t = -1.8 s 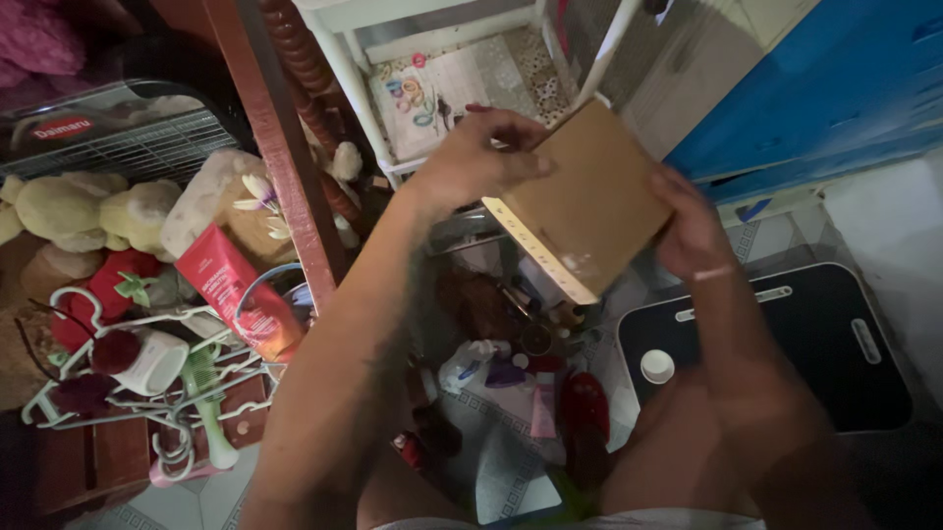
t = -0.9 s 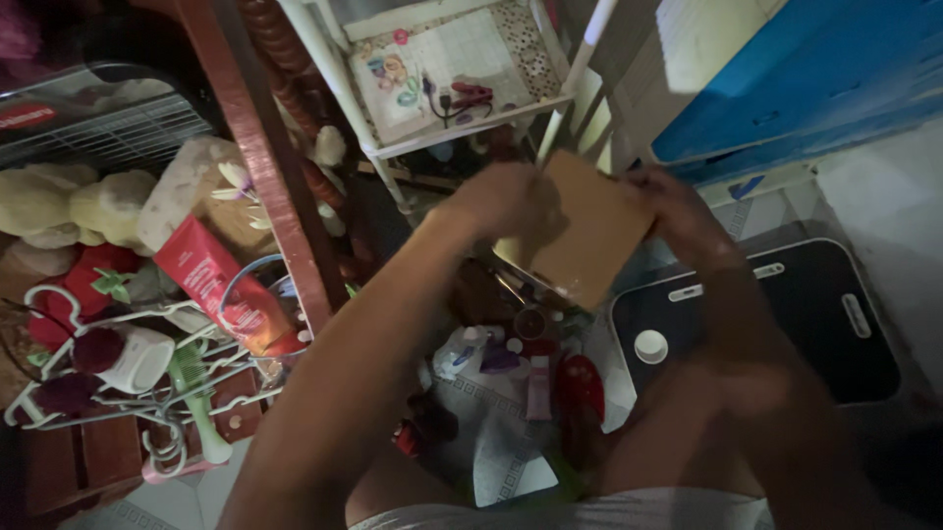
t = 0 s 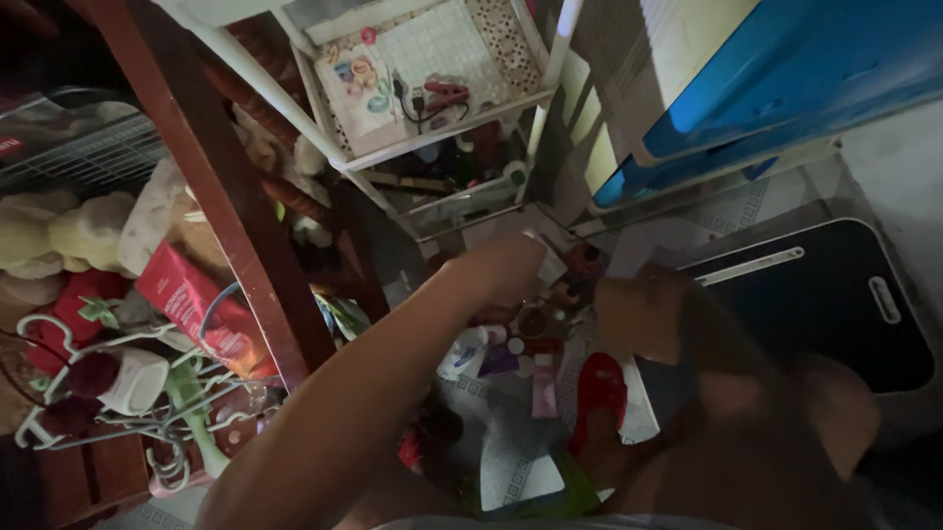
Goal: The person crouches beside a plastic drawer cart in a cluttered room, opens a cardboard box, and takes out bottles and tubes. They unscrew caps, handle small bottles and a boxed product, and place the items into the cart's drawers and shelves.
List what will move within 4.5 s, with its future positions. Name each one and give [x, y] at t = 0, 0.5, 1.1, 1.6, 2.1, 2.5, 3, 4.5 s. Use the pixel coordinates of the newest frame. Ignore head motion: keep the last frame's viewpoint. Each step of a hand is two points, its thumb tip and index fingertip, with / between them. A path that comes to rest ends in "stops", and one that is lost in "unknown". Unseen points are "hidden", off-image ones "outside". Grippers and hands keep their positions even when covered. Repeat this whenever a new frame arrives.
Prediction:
brown cardboard box: [637, 318] [626, 303] [579, 348] stops
red hair clips: [445, 94] [445, 94] [445, 105] [454, 89] [466, 69] [471, 68] [461, 95] [451, 92]
left hand: [539, 294]/[526, 268] [515, 256]/[519, 237] [418, 158]/[409, 144] [391, 153]/[392, 145] [386, 159]/[384, 147] [382, 163]/[381, 150] [385, 168]/[383, 149] [387, 176]/[384, 161]
right hand: [634, 297]/[630, 280] [623, 280]/[626, 263] [447, 109]/[445, 100] [455, 97]/[443, 83] [458, 91]/[465, 73] [465, 72]/[452, 61] [456, 102]/[460, 97] [473, 85]/[478, 56]

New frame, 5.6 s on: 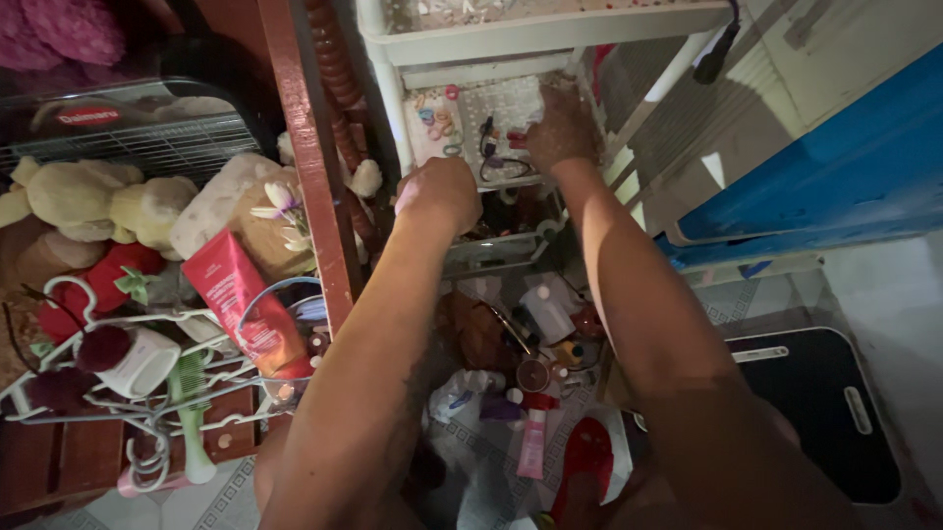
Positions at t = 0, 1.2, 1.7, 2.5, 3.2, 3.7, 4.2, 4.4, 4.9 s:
white bubble-wrap liner sheet: [477, 122] [493, 121] [486, 123] [493, 121] [499, 119] [496, 118] [492, 115] [497, 107] [519, 121]
red hair clips: [517, 140] [517, 140] [517, 140] [524, 150] [530, 146] [521, 143] [523, 139] [528, 132] [535, 150]
short black cable: [491, 152] [491, 152] [491, 152] [498, 149] [503, 148] [496, 148] [497, 140] [502, 130] [512, 149]
bunch of colorful hair ties: [439, 119] [439, 119] [439, 119] [450, 120] [458, 122] [449, 118] [447, 117] [456, 101] [473, 104]
left hand: [461, 205]/[453, 193] [466, 198]/[454, 186] [463, 197]/[454, 186] [465, 192]/[455, 180] [468, 191]/[452, 179] [468, 195]/[448, 183] [485, 201]/[450, 183] [470, 213]/[453, 186] [437, 238]/[424, 205]
right hand: [536, 126]/[540, 89] [534, 130]/[543, 75] [539, 130]/[540, 69] [542, 138]/[543, 100] [547, 132]/[542, 104] [567, 151]/[548, 139] [576, 147]/[561, 142] [565, 148]/[562, 138] [570, 143]/[563, 121]

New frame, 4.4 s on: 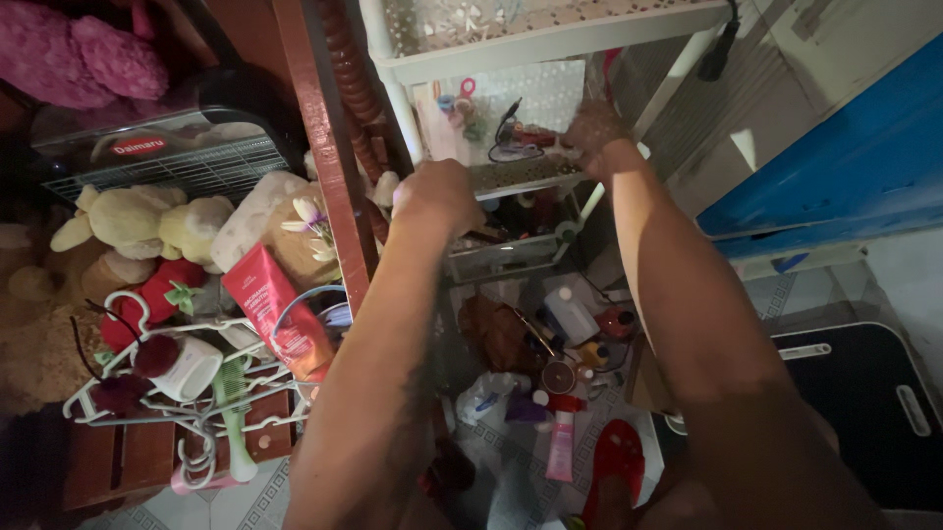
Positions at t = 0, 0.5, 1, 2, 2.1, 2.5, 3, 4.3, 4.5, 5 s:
white bubble-wrap liner sheet: [500, 113] [519, 129] [580, 209] [705, 345] [703, 355] [701, 367] [705, 364] [712, 351] stops
red hair clips: [533, 137] [536, 153] [595, 224] [696, 371] [692, 381] [677, 396] hidden hidden hidden hidden
short black cable: [505, 135] [510, 152] [571, 225] [682, 367] [678, 377] [664, 390] stops
bunch of colorful hair ties: [461, 110] [473, 112] [531, 184] [659, 333] [657, 344] [650, 360] stops
left hand: [474, 218]/[457, 193] [442, 243]/[430, 211] [450, 251]/[446, 238] [586, 350]/[580, 333] [590, 354]/[582, 329] [608, 358]/[608, 334] [612, 402]/[639, 365] [554, 257]/[555, 246] [547, 248]/[548, 241] [545, 251]/[538, 250]
right hand: [572, 150]/[569, 140] [572, 145]/[565, 124] [635, 229]/[630, 192] [721, 368]/[715, 352] [715, 376]/[714, 366] [696, 368]/[695, 364] [673, 378]/[676, 363] [559, 226]/[556, 219] [557, 223]/[565, 188] [549, 232]/[543, 195]

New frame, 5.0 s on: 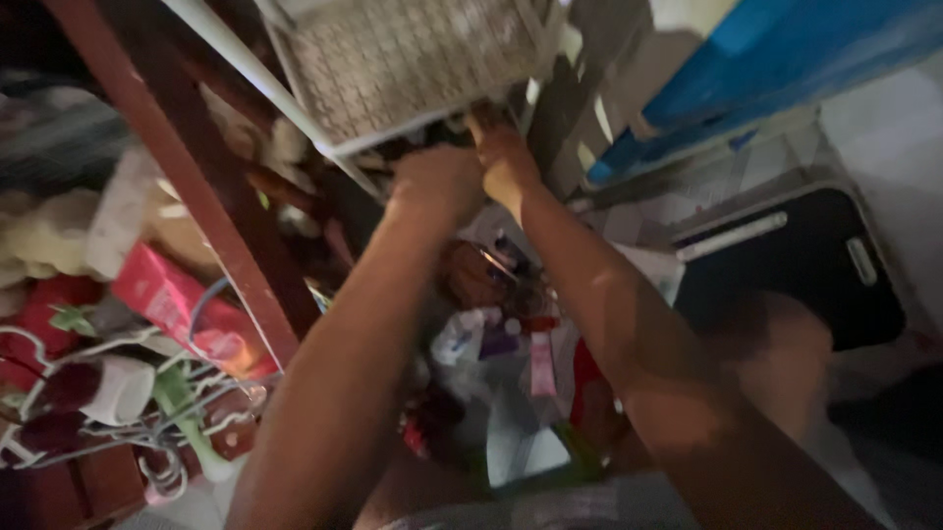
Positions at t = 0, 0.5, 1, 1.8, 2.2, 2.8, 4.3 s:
small red bottle: hidden [491, 142] [524, 208] [550, 190] [552, 204] [554, 220] [547, 233]
left hand: [468, 186]/[461, 185] [466, 200]/[468, 190] [512, 211]/[507, 188] [504, 229]/[510, 222] [512, 252]/[519, 244] [490, 268]/[495, 251] [459, 206]/[463, 196]
right hand: [482, 155]/[467, 112] [491, 153]/[484, 115] [524, 214]/[532, 158] [550, 202]/[550, 186] [544, 206]/[549, 195] [565, 218]/[559, 204] [510, 165]/[509, 148]

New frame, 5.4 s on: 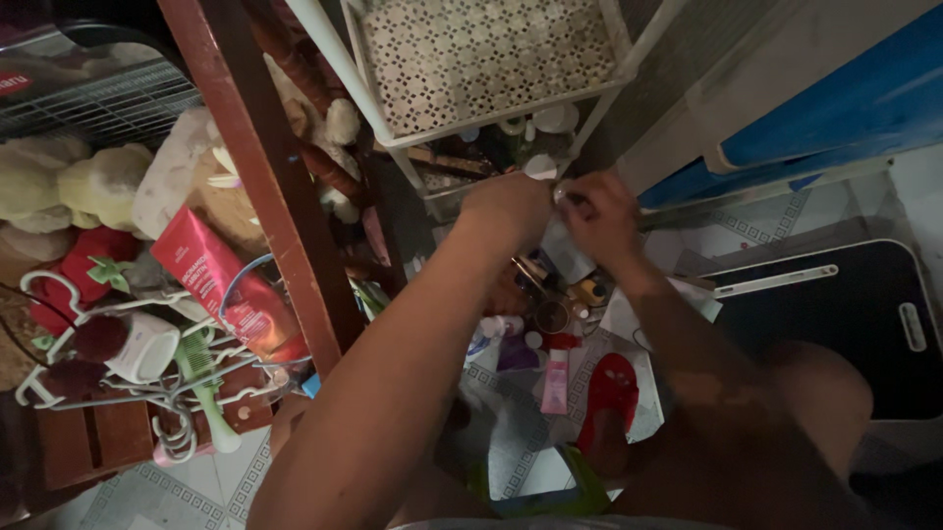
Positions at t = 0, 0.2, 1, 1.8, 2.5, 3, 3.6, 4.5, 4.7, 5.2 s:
green-labelled bottle: [557, 191] [552, 180] [564, 161] [632, 178] [783, 186] [816, 187] [795, 225] hidden hidden hidden
small bottle with white cap: [541, 168] [536, 166] [537, 164] [584, 194] [672, 204] [665, 226] [667, 242] [602, 315] [595, 313] [585, 304]
left hand: [522, 222]/[529, 216] [523, 213]/[527, 208] [513, 213]/[519, 206] [589, 229]/[588, 147] [655, 245]/[692, 163] [650, 261]/[696, 189] [634, 266]/[686, 188] [577, 338]/[610, 300] [573, 331]/[607, 292] [569, 319]/[594, 288]
right hand: [563, 201]/[567, 187] [570, 193]/[573, 178] [592, 165]/[596, 153] [691, 169]/[704, 145] [871, 156]/[879, 143] [921, 148]/[913, 144] [881, 187]/[889, 176] [608, 323]/[611, 316] [611, 333]/[620, 328] [610, 328]/[612, 322]

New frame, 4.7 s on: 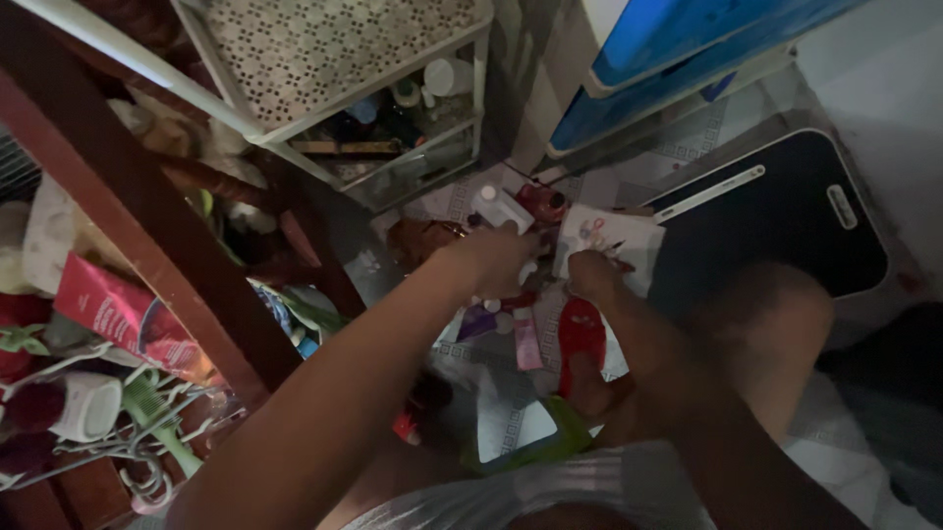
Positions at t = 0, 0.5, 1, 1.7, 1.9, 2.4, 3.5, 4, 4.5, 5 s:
small bottle with white cap: [526, 271] [516, 262] [519, 255] [539, 288] [547, 313] [547, 317] [541, 328] stops
small jar with white lid: [441, 77] [441, 77] [441, 77] [441, 77] [441, 77] [441, 77] hidden [488, 146] [458, 150] hidden
left hand: [515, 293]/[543, 248] [508, 283]/[529, 247] [504, 282]/[523, 221] [492, 261]/[503, 235] [494, 268]/[509, 246] [489, 259]/[494, 239] [457, 191]/[457, 189] [465, 200]/[454, 144] [441, 201]/[443, 163] [431, 185]/[434, 173]
right hand: [577, 288]/[585, 281] [576, 283]/[577, 277] [537, 258]/[534, 238] [538, 286]/[531, 260] [551, 308]/[537, 303] [544, 301]/[539, 297] [431, 87]/[414, 59] [500, 161]/[494, 117] [483, 159]/[461, 142] [440, 104]/[438, 70]

